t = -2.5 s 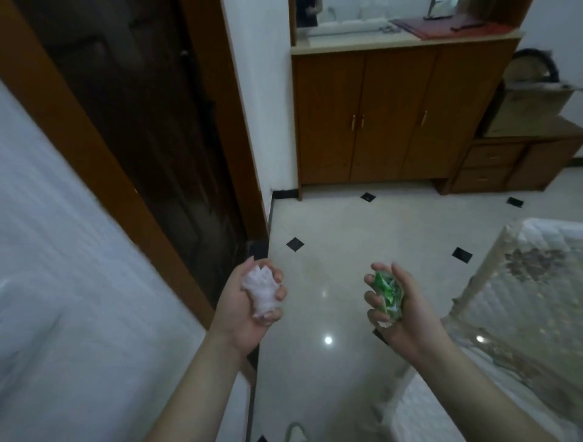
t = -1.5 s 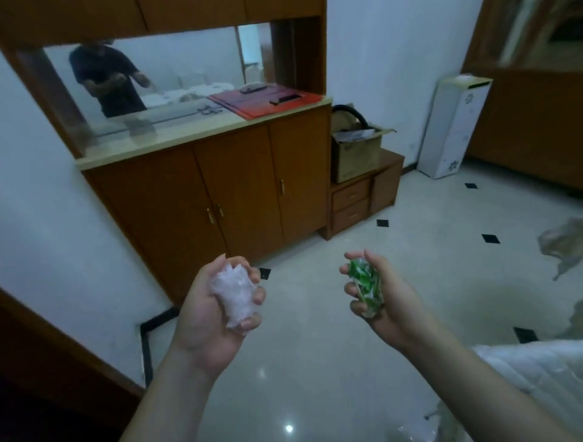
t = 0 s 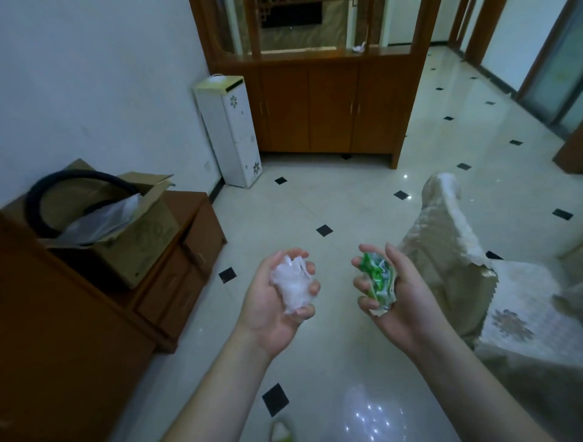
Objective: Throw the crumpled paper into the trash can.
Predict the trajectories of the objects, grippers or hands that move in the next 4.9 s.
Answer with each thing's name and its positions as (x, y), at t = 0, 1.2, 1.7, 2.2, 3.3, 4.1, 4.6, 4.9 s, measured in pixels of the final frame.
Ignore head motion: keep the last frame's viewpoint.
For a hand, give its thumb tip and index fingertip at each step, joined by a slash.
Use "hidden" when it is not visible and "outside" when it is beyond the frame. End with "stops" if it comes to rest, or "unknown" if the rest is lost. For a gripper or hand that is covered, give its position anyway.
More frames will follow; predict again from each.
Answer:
crumpled white paper: (292, 283) (362, 118) (359, 89) (407, 79) (527, 53) outside outside outside
crumpled green wrapper: (379, 281) (394, 130) (387, 98) (432, 93) (544, 67) outside outside outside
left hand: (291, 255)/(307, 257) (367, 105)/(372, 109) (362, 78)/(368, 82) (412, 70)/(417, 74) (535, 48)/(539, 51) outside outside outside
right hand: (379, 246)/(358, 249) (397, 113)/(387, 116) (390, 84)/(382, 86) (437, 82)/(429, 83) (552, 58)/(546, 59) outside outside outside

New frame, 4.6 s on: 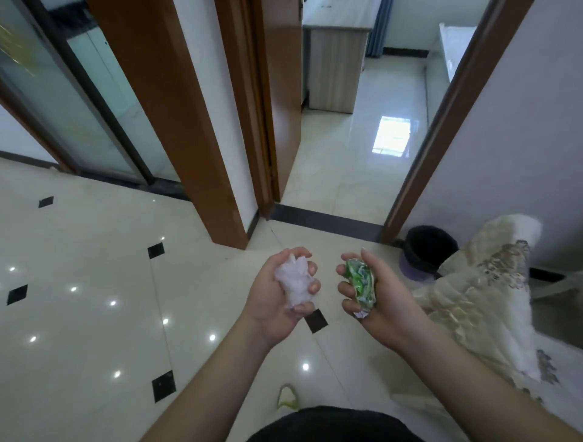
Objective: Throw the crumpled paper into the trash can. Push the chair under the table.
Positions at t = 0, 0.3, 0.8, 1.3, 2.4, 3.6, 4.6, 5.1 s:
crumpled white paper: (295, 281) (303, 207) (371, 138) (389, 104) (505, 131) (443, 225) hidden hidden
crumpled green wrapper: (361, 285) (361, 219) (406, 151) (428, 117) (555, 135) (442, 236) hidden hidden
left hand: (295, 254)/(309, 257) (309, 188)/(320, 192) (376, 127)/(385, 131) (396, 97)/(403, 99) (516, 128)/(516, 133) (440, 226)/(451, 222) (466, 189)/(478, 191) (494, 181)/(522, 183)
right hand: (355, 252)/(339, 259) (362, 192)/(347, 196) (409, 132)/(398, 134) (433, 106)/(425, 106) (564, 132)/(563, 127) (438, 237)/(457, 243) (460, 213)/(483, 210) (490, 198)/(530, 196)

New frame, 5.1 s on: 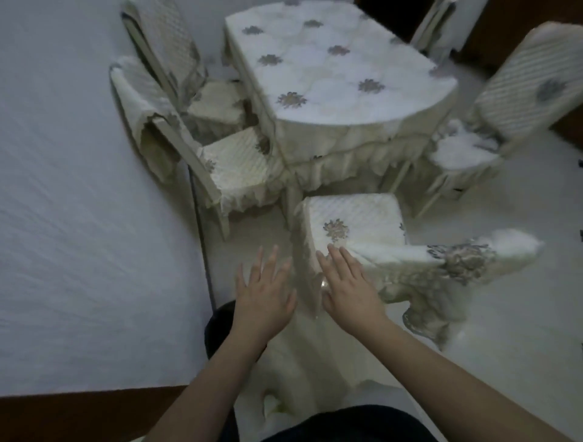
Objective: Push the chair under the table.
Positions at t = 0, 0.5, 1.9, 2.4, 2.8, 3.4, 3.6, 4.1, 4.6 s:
dining chair with quilted cover: (387, 255) (387, 255) (417, 234) (427, 202) (443, 184) (455, 168) (451, 166) stops
left hand: (293, 294)/(287, 262) (425, 288)/(422, 250) (374, 273)/(383, 257) (387, 236)/(393, 218) (414, 220)/(418, 201) (433, 190)/(428, 181) (423, 188)/(423, 175) (422, 181)/(419, 173) (427, 175)/(425, 165)
right hand: (326, 292)/(322, 252) (497, 307)/(507, 259) (472, 271)/(467, 242) (490, 228)/(483, 207) (502, 200)/(497, 185) (499, 173)/(493, 161) (493, 170)/(488, 159) (483, 169)/(478, 160) (485, 163)/(479, 152)

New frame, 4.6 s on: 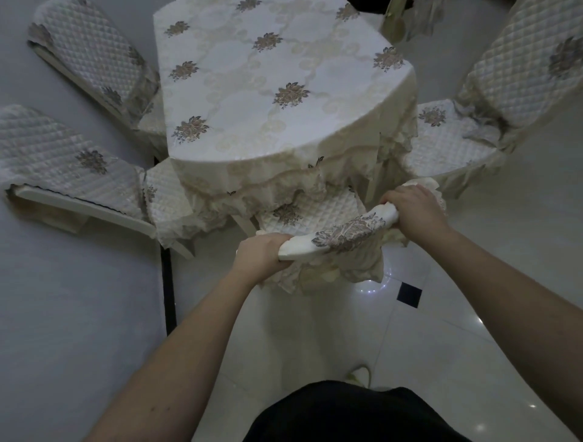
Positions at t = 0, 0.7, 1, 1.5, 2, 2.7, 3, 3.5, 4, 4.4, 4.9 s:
dining chair with quilted cover: (326, 237) (329, 237) (329, 241) (325, 237) (328, 234) (334, 250) (341, 249) stops
left hand: (294, 255)/(298, 238) (302, 263)/(298, 246) (300, 263)/(298, 246) (297, 258)/(293, 240) (298, 258)/(300, 237) (292, 283)/(283, 234) (344, 303)/(350, 255) outside unknown
right hand: (390, 225)/(383, 208) (392, 232)/(386, 212) (392, 233)/(385, 212) (386, 230)/(380, 207) (391, 228)/(387, 205) (401, 269)/(412, 224) (423, 317)/(445, 272) outside unknown

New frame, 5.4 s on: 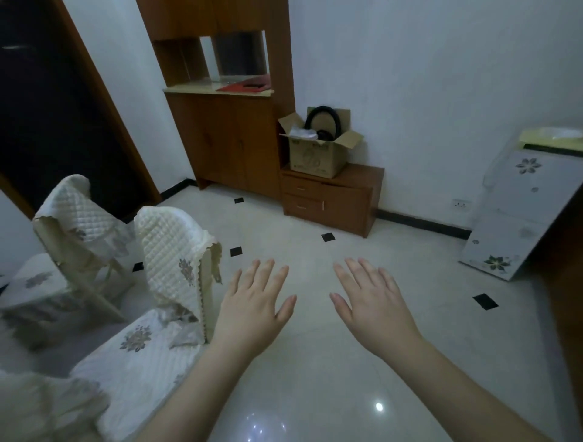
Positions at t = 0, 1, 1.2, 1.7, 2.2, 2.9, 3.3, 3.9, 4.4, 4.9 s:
dining chair with quilted cover: (164, 310) (164, 310) (164, 310) (164, 310) (164, 310) (164, 310) (173, 302) (172, 310) stops
left hand: (290, 296)/(280, 274) (224, 201)/(219, 197) (222, 197)/(215, 199) (184, 204)/(165, 204) (161, 214)/(142, 221) (175, 211)/(161, 227) (191, 223)/(184, 232) (198, 236)/(189, 239) (201, 238)/(194, 240) (201, 246)/(197, 245)
right hand: (334, 291)/(340, 269) (249, 190)/(252, 187) (240, 179)/(241, 175) (194, 185)/(190, 184) (160, 207)/(142, 203) (156, 214)/(146, 226) (156, 213)/(157, 224) (169, 220)/(156, 223) (164, 222)/(154, 226) (157, 223)/(153, 224)

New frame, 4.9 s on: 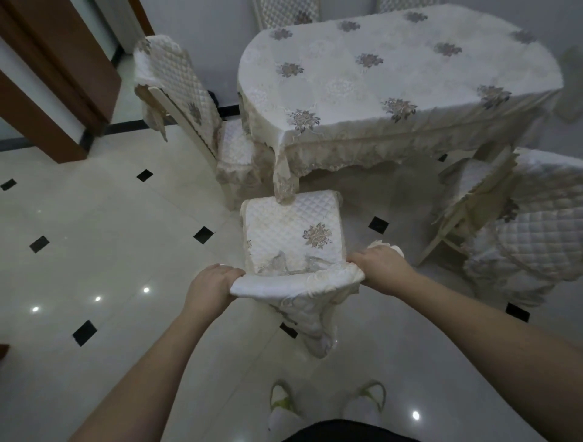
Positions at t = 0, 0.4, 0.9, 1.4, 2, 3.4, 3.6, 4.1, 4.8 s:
dining chair with quilted cover: (299, 266) (332, 274) (373, 248) (387, 218) (382, 195) (383, 178) (386, 179) (389, 184) (412, 175)
left hand: (233, 294)/(239, 290) (271, 292)/(272, 291) (328, 262)/(328, 254) (353, 227)/(350, 218) (349, 195)/(346, 187) (354, 180)/(350, 179) (348, 184)/(346, 181) (331, 202)/(330, 198) (366, 192)/(362, 168)
right hand: (364, 279)/(358, 268) (405, 289)/(403, 278) (453, 260)/(451, 250) (458, 212)/(451, 206) (440, 183)/(433, 176) (435, 174)/(432, 167) (434, 172)/(434, 168) (442, 169)/(436, 169) (456, 177)/(449, 150)

